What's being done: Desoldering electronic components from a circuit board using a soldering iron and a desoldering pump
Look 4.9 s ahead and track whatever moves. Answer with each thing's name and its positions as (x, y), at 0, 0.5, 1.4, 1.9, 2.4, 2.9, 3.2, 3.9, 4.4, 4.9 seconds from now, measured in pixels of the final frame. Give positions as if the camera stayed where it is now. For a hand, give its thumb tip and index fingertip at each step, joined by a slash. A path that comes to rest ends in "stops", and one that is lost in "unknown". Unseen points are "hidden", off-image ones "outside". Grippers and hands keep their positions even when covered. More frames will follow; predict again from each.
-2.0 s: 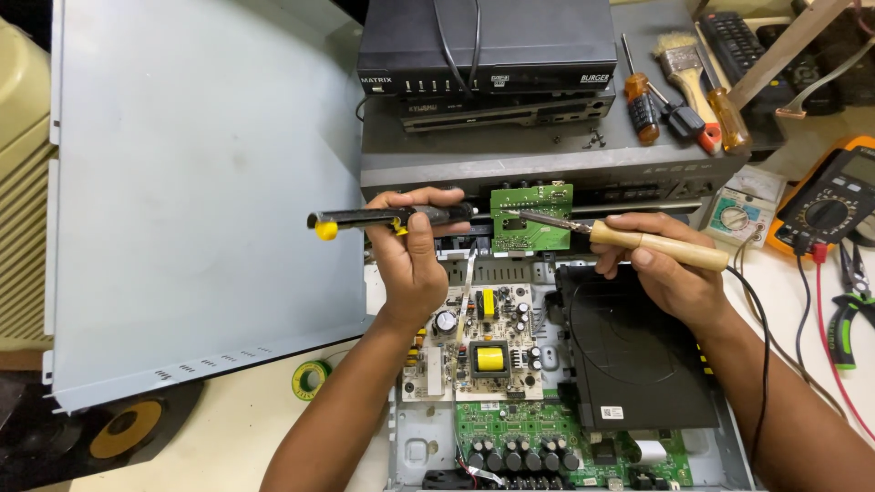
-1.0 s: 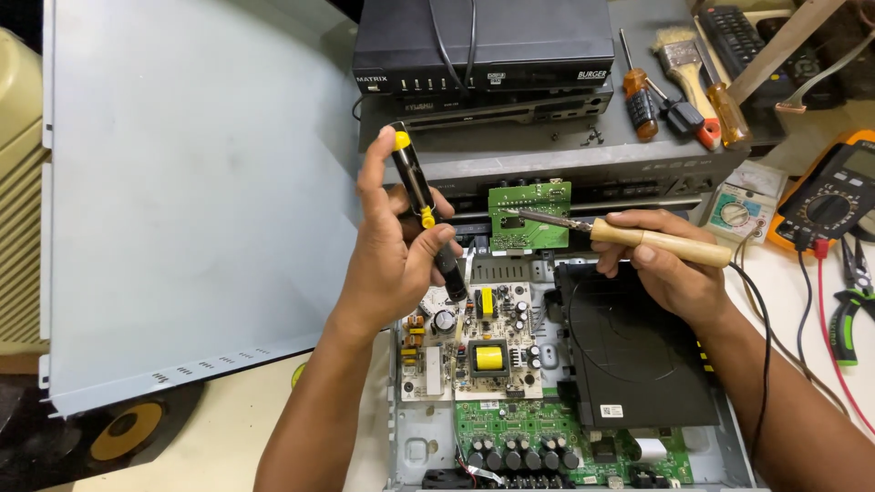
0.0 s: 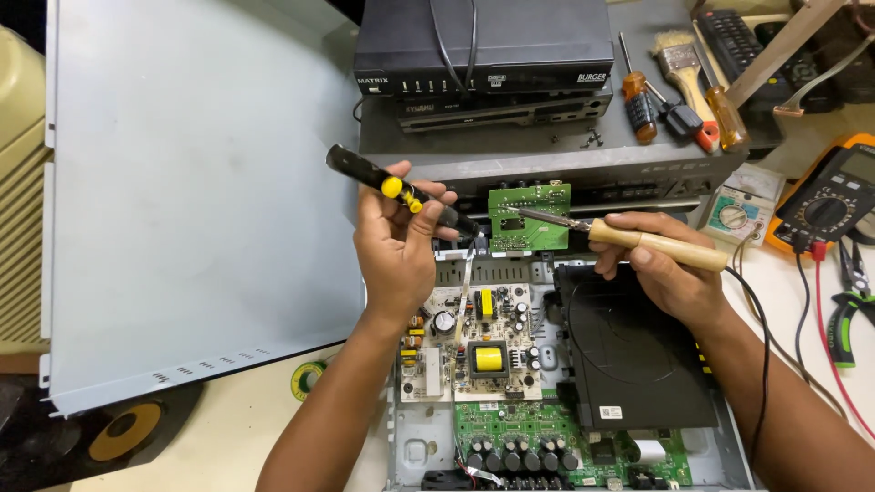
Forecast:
black and yellow desoldering pump: (407, 195) (411, 213) (412, 215) (413, 215) (411, 215) (414, 216) (424, 219) (484, 260) (396, 202) (408, 194)
left hand: (431, 198)/(408, 169) (435, 214)/(415, 203) (436, 216)/(416, 204) (439, 216)/(418, 203) (431, 225)/(421, 196) (430, 225)/(426, 196) (441, 230)/(440, 200) (507, 262)/(504, 233) (422, 204)/(376, 164) (442, 215)/(330, 133)

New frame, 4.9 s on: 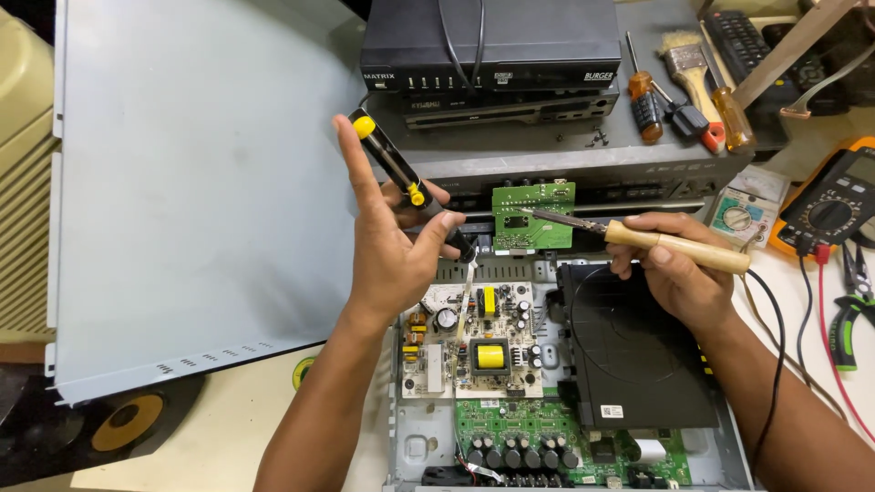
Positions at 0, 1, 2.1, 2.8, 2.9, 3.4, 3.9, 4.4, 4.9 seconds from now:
black and yellow desoldering pump: (414, 190) (426, 190) (443, 199) (442, 198) (441, 199) (458, 210) (457, 213) stops
left hand: (448, 211)/(338, 128) (450, 203)/(408, 140) (458, 212)/(457, 184) (459, 211)/(456, 185) (459, 209)/(456, 183) (476, 223)/(471, 193) (474, 226)/(469, 193) (480, 231)/(475, 197) (481, 233)/(474, 200)
right hand: (655, 255)/(630, 222) (655, 254)/(628, 223) (656, 253)/(626, 220) (656, 254)/(626, 221) (656, 253)/(626, 221) (655, 254)/(625, 221) (643, 255)/(620, 219) stops

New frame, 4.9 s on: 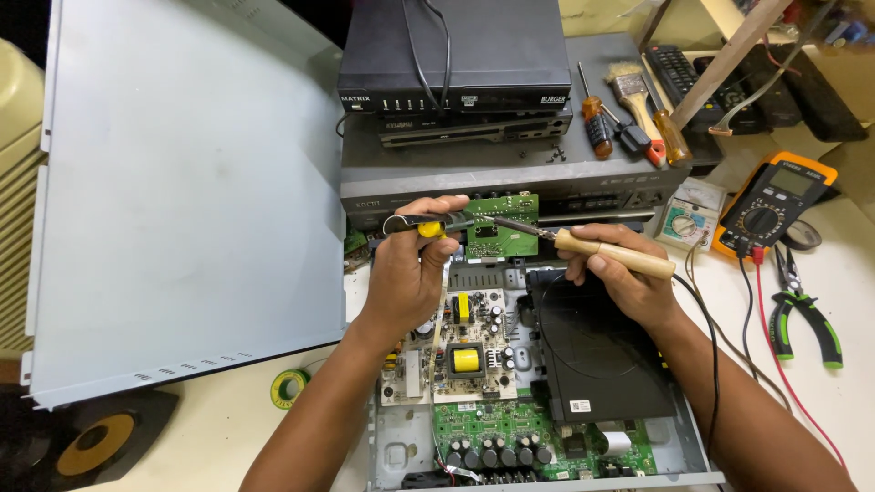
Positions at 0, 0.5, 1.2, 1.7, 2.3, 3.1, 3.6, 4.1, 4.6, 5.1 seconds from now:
black and yellow desoldering pump: (433, 223) (434, 223) (432, 222) (430, 222) (431, 222) (428, 221) (435, 225) (464, 258) (378, 201) (396, 202)
wooden-handled soldering iron: (578, 245) (579, 245) (570, 259) (567, 266) (561, 272) (558, 274) (586, 270) stops
left hand: (451, 238)/(444, 209) (452, 238)/(447, 211) (449, 236)/(443, 210) (449, 236)/(443, 209) (450, 236)/(444, 209) (449, 234)/(442, 207) (456, 239)/(451, 212) (484, 260)/(480, 230) (402, 209)/(284, 154) (419, 219)/(390, 189)
right hand: (595, 258)/(578, 229) (593, 259)/(576, 230) (577, 277)/(566, 247) (573, 284)/(561, 252) (564, 292)/(550, 260) (563, 295)/(550, 265) (585, 294)/(581, 258) stops

